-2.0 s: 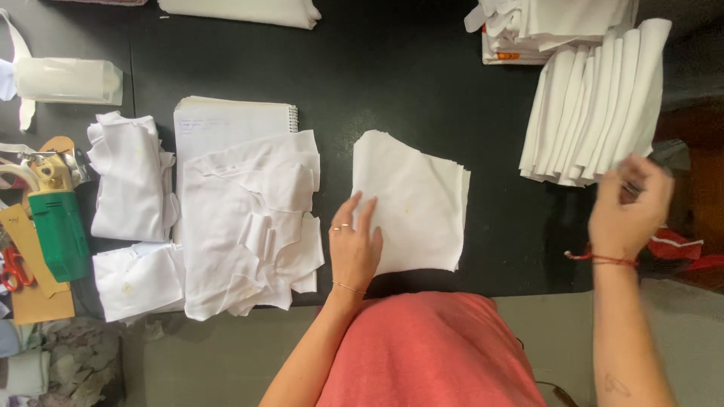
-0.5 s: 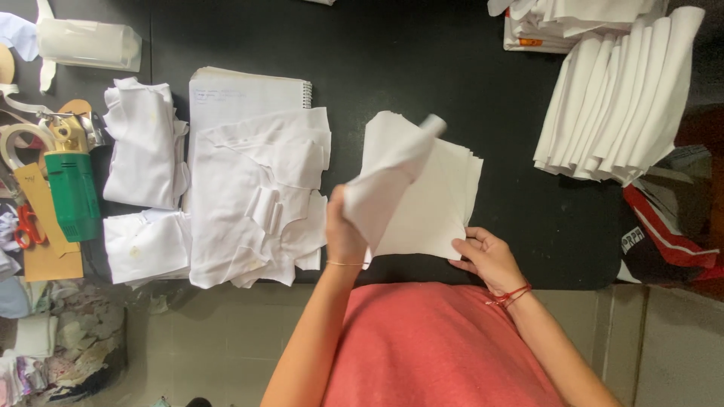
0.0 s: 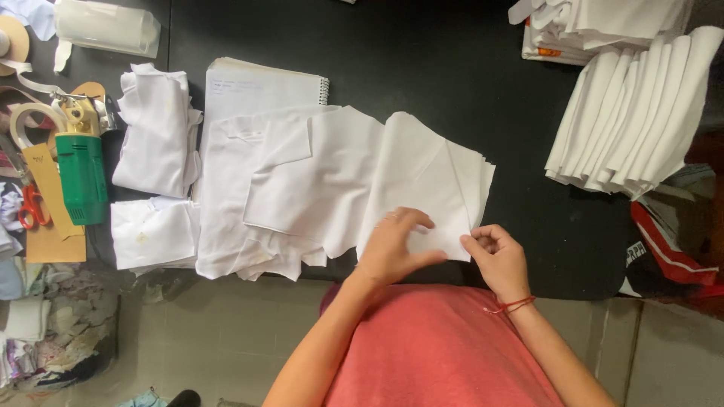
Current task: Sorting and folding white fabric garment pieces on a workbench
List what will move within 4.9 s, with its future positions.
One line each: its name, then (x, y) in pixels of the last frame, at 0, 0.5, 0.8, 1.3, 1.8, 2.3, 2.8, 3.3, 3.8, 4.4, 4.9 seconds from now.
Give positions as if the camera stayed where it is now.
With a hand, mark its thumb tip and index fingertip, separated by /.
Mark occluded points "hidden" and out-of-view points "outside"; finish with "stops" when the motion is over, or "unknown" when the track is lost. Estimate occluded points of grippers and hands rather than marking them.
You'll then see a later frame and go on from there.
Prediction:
left hand: (432, 251)/(422, 224) (451, 240)/(446, 235) (458, 241)/(444, 222) (307, 214)/(311, 179) (405, 242)/(418, 192) (378, 222)/(376, 206) (413, 215)/(412, 211) (394, 221)/(391, 211) (441, 231)/(442, 229) (367, 218)/(366, 214) (451, 237)/(438, 220)
right hand: (464, 239)/(473, 237) (460, 232)/(457, 224) (461, 234)/(453, 224) (462, 242)/(467, 223) (451, 230)/(458, 206) (462, 240)/(475, 223) (465, 228)/(474, 218) (460, 235)/(464, 228) (456, 229)/(458, 219) (454, 230)/(459, 223) (452, 225)/(450, 219)

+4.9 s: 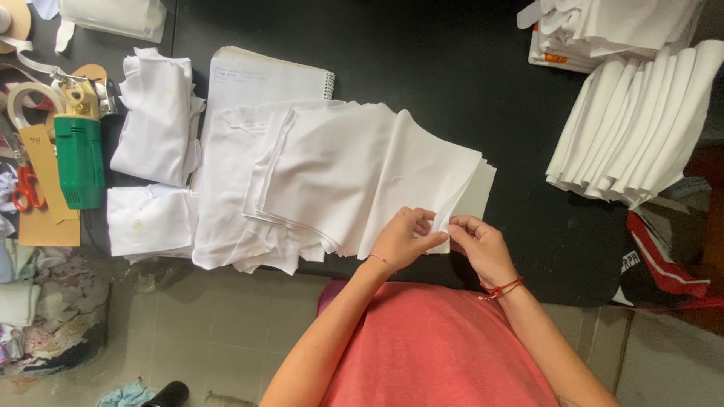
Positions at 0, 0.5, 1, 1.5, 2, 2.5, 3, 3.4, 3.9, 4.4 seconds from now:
left hand: (447, 239)/(434, 221) (439, 225)/(437, 226) (437, 230)/(440, 230) (439, 232)/(439, 233) (400, 208)/(403, 208) (283, 211)/(268, 211) (285, 201)/(241, 195) (288, 192)/(270, 196) (404, 252)/(391, 217) (314, 224)/(327, 175)
right hand: (448, 227)/(446, 221) (443, 230)/(451, 218) (446, 228)/(452, 219) (446, 230)/(450, 227) (459, 236)/(458, 234) (404, 207)/(399, 204) (424, 219)/(417, 212) (440, 221)/(431, 222) (441, 190)/(425, 196) (367, 189)/(380, 184)

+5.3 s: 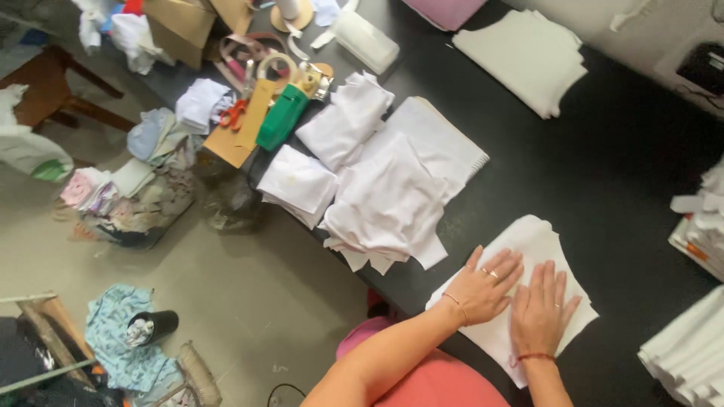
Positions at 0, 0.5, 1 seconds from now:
stack of white cut fabric pieces: (523, 294) (517, 281) (505, 218)
left hand: (511, 297)/(522, 268) (449, 314)/(465, 301) (278, 141)/(278, 150)
right hand: (521, 290)/(539, 266) (519, 285)/(539, 263) (451, 232)/(461, 217)

